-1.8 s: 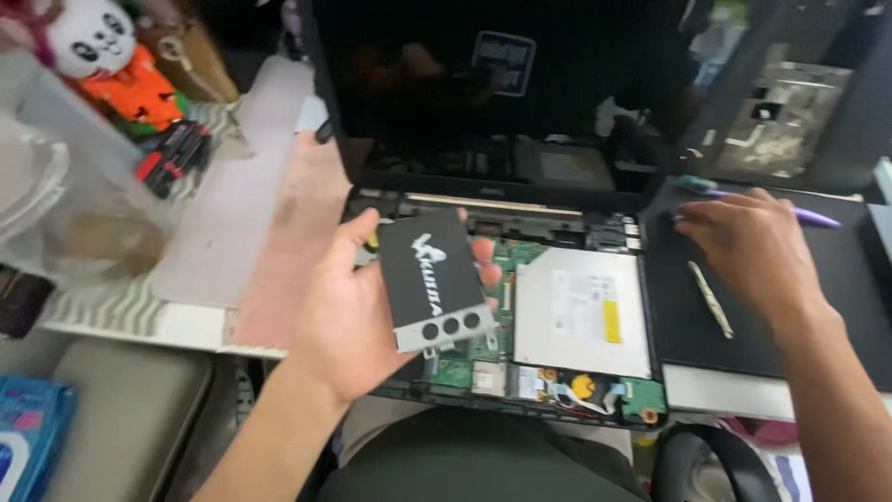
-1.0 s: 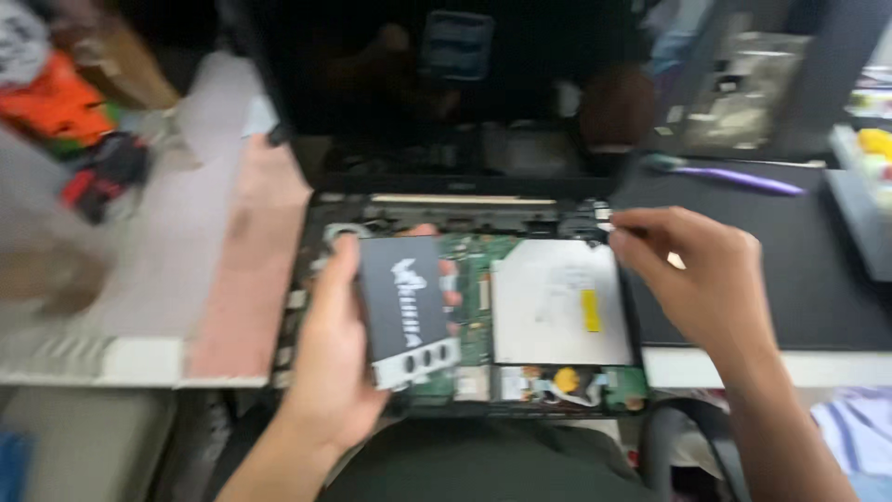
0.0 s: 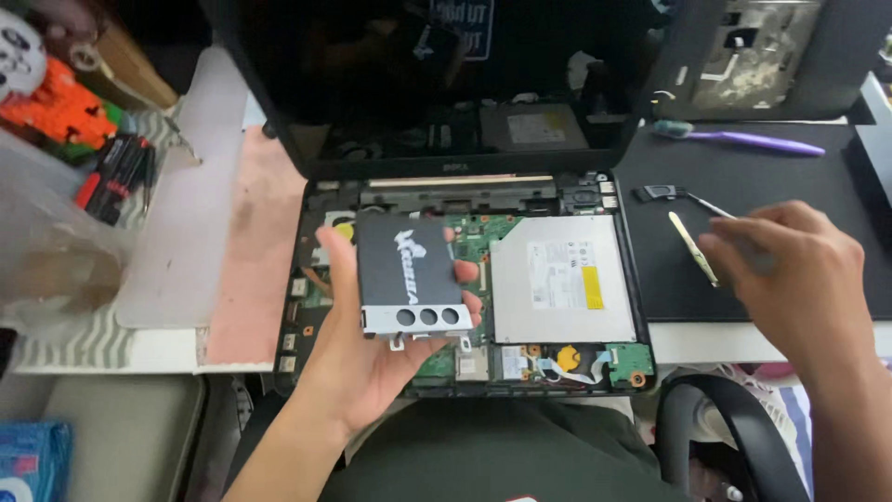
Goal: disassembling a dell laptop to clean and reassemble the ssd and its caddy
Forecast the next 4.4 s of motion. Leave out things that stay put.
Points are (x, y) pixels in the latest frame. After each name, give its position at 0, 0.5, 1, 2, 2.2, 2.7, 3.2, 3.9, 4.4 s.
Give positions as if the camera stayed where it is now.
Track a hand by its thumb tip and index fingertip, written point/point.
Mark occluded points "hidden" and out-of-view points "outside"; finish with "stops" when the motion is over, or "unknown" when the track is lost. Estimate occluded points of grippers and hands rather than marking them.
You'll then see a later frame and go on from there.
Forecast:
black Kuijia SSD: (408, 269) (425, 249) (449, 299) (615, 248) (667, 235) (683, 226) (418, 263) (162, 294) (160, 297)
metal caddy bracket with three holes: (417, 319) (489, 278) (493, 250) (650, 209) (698, 202) (712, 207) (450, 217) (178, 261) (173, 264)
thin silver screwdriver: (718, 211) (860, 171) (653, 300) (793, 220) outside outside (494, 237) (118, 273) (111, 272)
left hand: (323, 229)/(450, 239) (446, 264)/(440, 223) (508, 307)/(438, 267) (682, 268)/(600, 214) (735, 261)/(655, 206) (746, 255)/(667, 204) (488, 272)/(403, 227) (206, 284)/(149, 280) (203, 286)/(146, 284)
right hand: (703, 241)/(713, 224) (767, 215)/(765, 214) (603, 323)/(592, 317) (691, 270)/(696, 253) (742, 252)/(695, 290) (727, 258)/(729, 270) (536, 248)/(563, 294) (245, 265)/(252, 260) (254, 262)/(278, 262)

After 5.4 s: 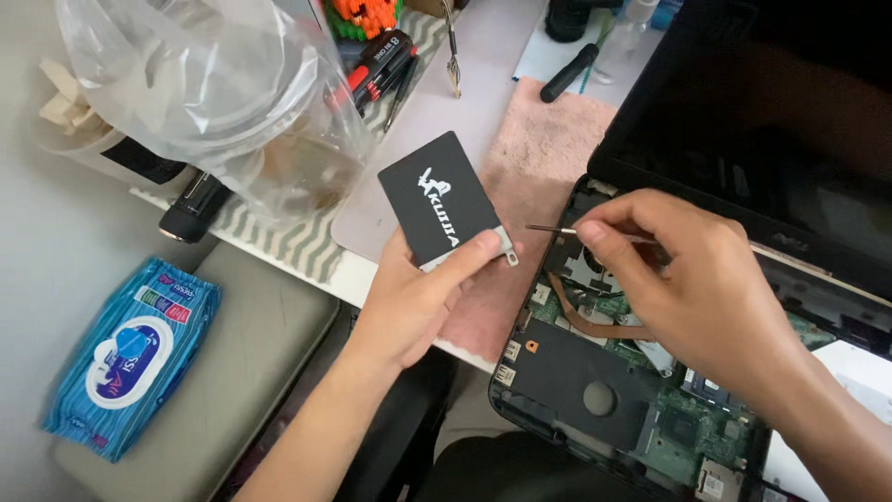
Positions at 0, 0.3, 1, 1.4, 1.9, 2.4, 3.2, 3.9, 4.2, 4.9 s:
black Kuijia SSD: (440, 201) (458, 200) (452, 202) (445, 206) (451, 198) (473, 221) (488, 215) (446, 211) (451, 184) (453, 182)
metal caddy bracket with three holes: (467, 254) (478, 258) (472, 266) (465, 262) (452, 259) (484, 280) (498, 272) (471, 265) (461, 252) (462, 245)
thin silver screwdriver: (578, 233) (585, 251) (569, 256) (545, 254) (542, 264) (538, 281) (563, 284) (533, 259) (534, 251) (581, 241)
left hand: (491, 239)/(491, 222) (506, 248)/(516, 240) (506, 258)/(510, 252) (504, 259)/(507, 240) (485, 261)/(492, 253) (496, 273)/(514, 267) (548, 278)/(543, 255) (514, 263)/(513, 243) (496, 245)/(486, 228) (498, 241)/(486, 216)
right hand: (591, 231)/(589, 240) (591, 246)/(585, 264) (581, 247)/(585, 274) (555, 250)/(580, 301) (559, 283)/(561, 255) (602, 311)/(566, 273) (580, 301)/(636, 335) (536, 258)/(592, 325) (555, 244)/(595, 259) (527, 237)/(625, 266)

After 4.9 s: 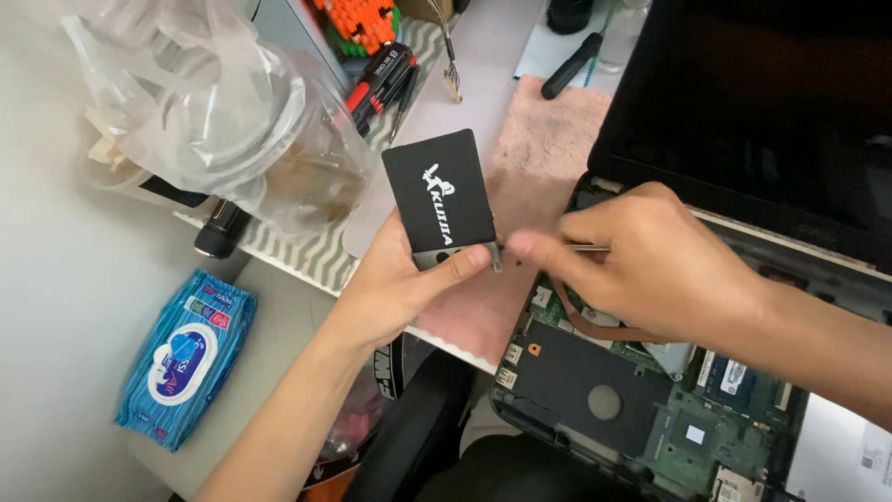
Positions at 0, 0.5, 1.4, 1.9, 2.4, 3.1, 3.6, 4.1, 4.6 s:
black Kuijia SSD: (440, 197) (440, 199) (460, 202) (462, 203) (450, 194) (431, 206) (484, 208) (794, 359) outside
metal caddy bracket with three holes: (453, 257) (449, 258) (463, 260) (461, 259) (454, 255) (441, 262) (453, 266) (483, 249) (536, 188)
thin silver screwdriver: (574, 247) (560, 247) (558, 251) (547, 225) (530, 235) (531, 224) hidden hidden hidden
left hand: (486, 252)/(478, 226) (483, 256)/(464, 188) (500, 260)/(481, 194) (495, 263)/(477, 209) (488, 259)/(479, 206) (471, 268)/(442, 195) (477, 291)/(464, 185) (511, 287)/(494, 183) (562, 183)/(583, 147)
right hand: (520, 245)/(620, 271) (524, 237)/(599, 274) (548, 255)/(530, 247) (549, 236)/(566, 252) (508, 248)/(544, 284) (510, 243)/(488, 233) (518, 224)/(531, 234) (795, 306)/(779, 355) outside

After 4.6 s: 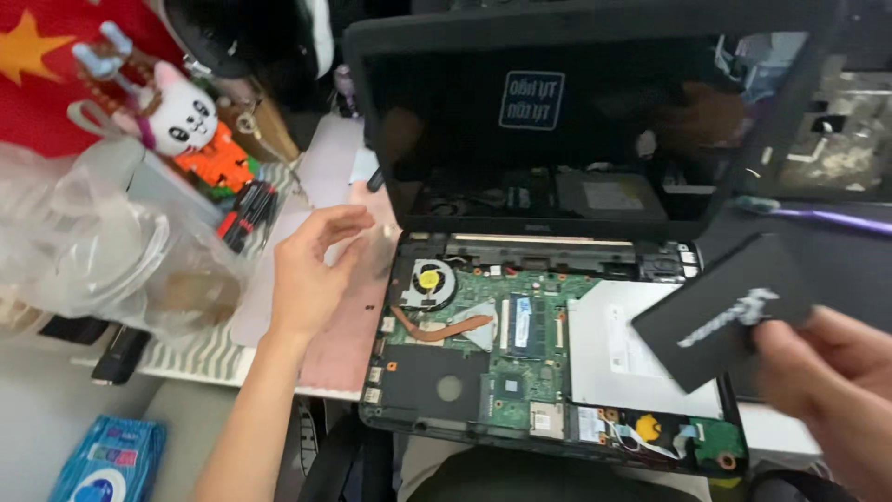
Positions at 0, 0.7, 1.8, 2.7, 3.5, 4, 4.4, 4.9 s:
black Kuijia SSD: (725, 312) (882, 331) (826, 329) stops
metal caddy bracket with three holes: (343, 248) (390, 247) (488, 364) (454, 359) (462, 362) (465, 352) (473, 368) (479, 377)
purple toothbrush: (819, 216) (819, 216) (770, 243) (585, 325) (546, 404) (540, 398) (548, 352) (528, 411)
left hand: (362, 241)/(363, 215) (386, 277)/(376, 204) (485, 423)/(441, 269) (448, 413)/(401, 265) (461, 423)/(403, 265) (477, 421)/(456, 288) (477, 413)/(479, 307) (480, 426)/(494, 309)
right hand: (765, 326)/(778, 371) outside (787, 288)/(760, 261) (589, 336)/(595, 339) (562, 404)/(560, 403) (551, 400)/(552, 384) (554, 368)/(558, 358) (555, 441)/(546, 400)

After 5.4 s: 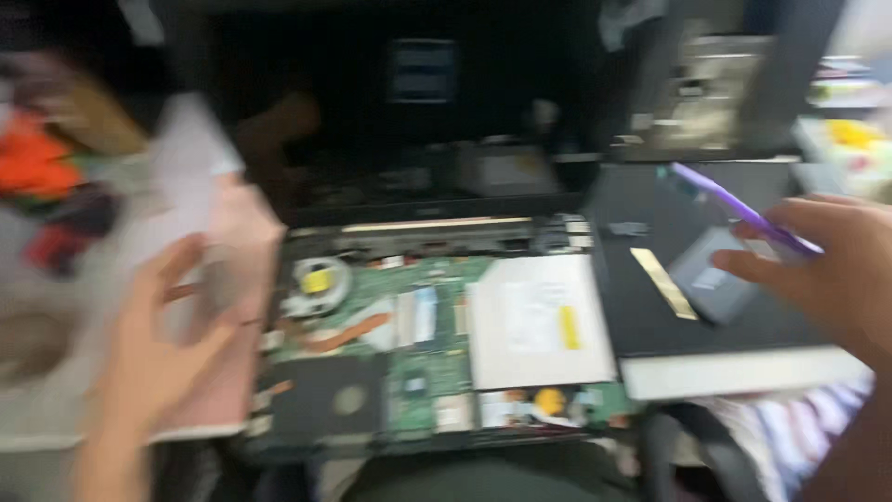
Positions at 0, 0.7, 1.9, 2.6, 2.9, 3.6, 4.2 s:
black Kuijia SSD: (714, 275) (719, 269) (440, 348) (405, 328) (390, 320) (398, 337) (402, 341)
purple toothbrush: (746, 212) (718, 246) (497, 286) (519, 282) (512, 293) (526, 267) (508, 348)
left hand: (237, 316)/(196, 242) (243, 305)/(262, 268) (399, 273)/(483, 262) (362, 261)/(445, 255) (344, 262)/(421, 248) (333, 251)/(428, 243) (360, 255)/(449, 261)
right hand: (707, 263)/(732, 243) (701, 331)/(718, 251) (513, 294)/(518, 298) (518, 308)/(530, 301) (519, 315)/(529, 309) (526, 275)/(536, 272) (489, 354)/(487, 351)

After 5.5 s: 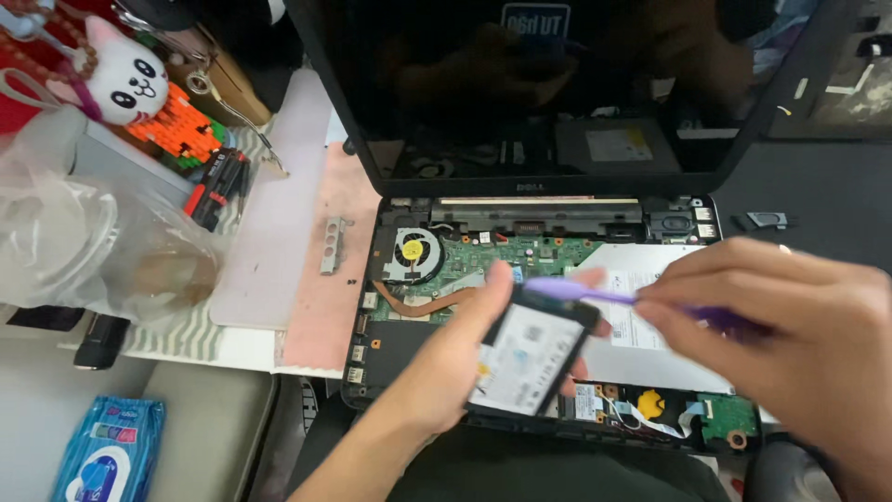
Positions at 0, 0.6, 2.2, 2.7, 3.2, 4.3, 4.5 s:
black Kuijia SSD: (530, 353) (530, 331) (411, 356) (438, 369) (418, 368) stops
purple toothbrush: (641, 301) (638, 327) hidden hidden hidden hidden hidden
left hand: (501, 259)/(597, 273) (533, 410)/(526, 225) (432, 413)/(454, 308) (455, 436)/(464, 337) (402, 398)/(406, 339) (386, 411)/(360, 345) (394, 425)/(359, 349)
right hand: (636, 310)/(645, 306) (669, 336)/(667, 307) unknown

